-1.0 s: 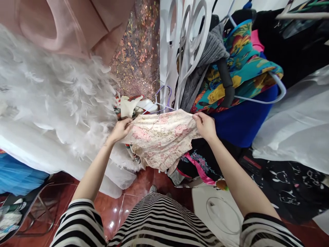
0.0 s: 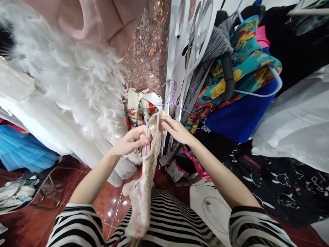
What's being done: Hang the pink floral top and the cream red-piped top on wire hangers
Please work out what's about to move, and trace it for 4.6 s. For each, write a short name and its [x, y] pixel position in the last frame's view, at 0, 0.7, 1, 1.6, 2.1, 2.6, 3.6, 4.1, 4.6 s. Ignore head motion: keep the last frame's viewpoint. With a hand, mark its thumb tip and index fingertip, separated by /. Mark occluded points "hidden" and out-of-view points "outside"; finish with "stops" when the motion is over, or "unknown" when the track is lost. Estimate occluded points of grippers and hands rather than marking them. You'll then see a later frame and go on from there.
pink floral top: [146, 175] [171, 156] [170, 147] [166, 133] [169, 126] [167, 129] [167, 130] stops
white hanger with metal hook: [150, 121] [169, 118] [171, 111] [178, 101] [174, 94] [170, 101] stops
left hand: [152, 141]/[147, 140] [167, 121]/[170, 121] [152, 117]/[153, 114] [158, 104]/[160, 106] [156, 97]/[159, 99] [151, 105]/[153, 106] [144, 112]/[145, 110] [135, 114]/[138, 114] [131, 114]/[136, 114]
right hand: [160, 124]/[154, 121] [175, 132]/[167, 127] [183, 125]/[174, 123] [191, 113]/[192, 118] [192, 103]/[185, 106] [186, 105]/[181, 110] [193, 114]/[190, 116] [202, 117]/[197, 122] [203, 115]/[202, 126]

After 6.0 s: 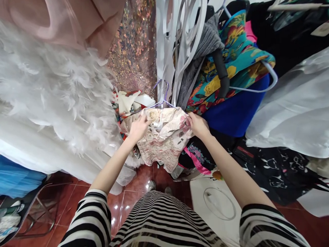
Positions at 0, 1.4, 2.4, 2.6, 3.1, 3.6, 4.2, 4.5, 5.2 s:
white hanger with metal hook: [164, 102] [164, 102] [164, 102] [164, 102] [164, 102] [163, 102] [162, 96] stops
purple wire hanger: [166, 99] [166, 99] [166, 99] [166, 99] [166, 99] [166, 99] [169, 96] [173, 95] [180, 94]
left hand: [146, 124]/[149, 125] [126, 126]/[126, 119] [123, 123]/[123, 121] [122, 124]/[124, 122] [125, 129]/[127, 122] [147, 112]/[148, 109] [143, 102]/[146, 104] stops
right hand: [184, 117]/[186, 120] [196, 126]/[192, 123] [202, 122]/[196, 120] unknown

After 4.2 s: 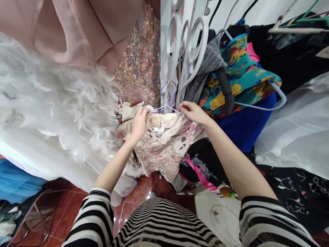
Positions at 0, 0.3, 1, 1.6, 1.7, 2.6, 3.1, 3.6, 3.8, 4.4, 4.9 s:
pink floral top: [162, 143] [163, 143] [167, 147] [168, 147] [169, 147] [168, 148] [167, 149] [163, 151] [161, 149] stops
purple wire hanger: [173, 108] [177, 107] [184, 106] [188, 100] [188, 102] [210, 130] [214, 139] [213, 150] [197, 130] [172, 129] [172, 125]
left hand: [147, 113]/[150, 115] [148, 112]/[150, 115] [148, 112]/[149, 114] [149, 113]/[151, 114] [149, 112]/[151, 114] [150, 112]/[151, 114] [148, 117]/[149, 120] [151, 118]/[151, 121] [149, 120]/[148, 119] [135, 130]/[135, 132] [129, 133]/[133, 138]
right hand: [176, 109]/[176, 112] [182, 110]/[177, 109] [195, 110]/[184, 102] [199, 106]/[188, 94] [200, 109]/[189, 96] [219, 138]/[207, 133] [226, 149]/[215, 146] [239, 163]/[218, 159] [224, 133]/[212, 133] [181, 124]/[180, 127] [179, 119]/[179, 122]

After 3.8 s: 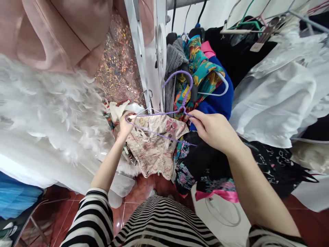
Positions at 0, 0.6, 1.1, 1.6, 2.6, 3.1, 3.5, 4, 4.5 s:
purple wire hanger: [177, 121] [155, 124] [153, 119] [158, 126] [155, 128] [150, 133] [176, 120] [184, 120] [171, 115]
left hand: [135, 117]/[134, 116] [121, 126]/[121, 129] [115, 129]/[120, 134] [127, 124]/[126, 129] [160, 140]/[162, 128] [158, 147]/[160, 135] [134, 133]/[133, 126] [132, 125]/[122, 110] [126, 122]/[127, 116]
right hand: [189, 119]/[183, 121] [162, 118]/[161, 120] [159, 113]/[159, 115] [158, 120]/[157, 125] [156, 126]/[155, 128] [145, 128]/[144, 133] [177, 108]/[175, 112] [183, 107]/[183, 111] unknown

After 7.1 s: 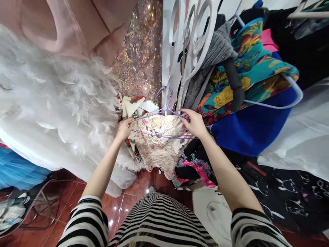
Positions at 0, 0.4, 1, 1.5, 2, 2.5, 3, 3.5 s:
left hand: [135, 121]/[136, 123] [133, 122]/[136, 121] [132, 123]/[132, 123] [131, 124]/[132, 122] [130, 128]/[132, 122] [137, 139]/[142, 128] [136, 142]/[144, 130] [132, 140]/[139, 130]
right hand: [179, 117]/[174, 111] [184, 120]/[178, 117] [186, 121]/[175, 115] [184, 120]/[178, 117] [185, 127]/[186, 116] [186, 145]/[180, 132] [193, 144]/[194, 130] [201, 144]/[205, 135]

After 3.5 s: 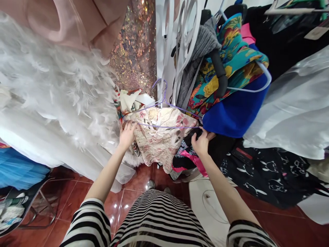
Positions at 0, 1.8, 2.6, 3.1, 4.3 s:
left hand: [130, 132]/[137, 122] [129, 133]/[132, 124] [143, 136]/[147, 124] [151, 137]/[155, 128] [134, 110]/[126, 97]
right hand: [194, 133]/[197, 124] [199, 127]/[200, 125] [185, 131]/[192, 115] [186, 130]/[183, 125] [177, 136]/[170, 128]

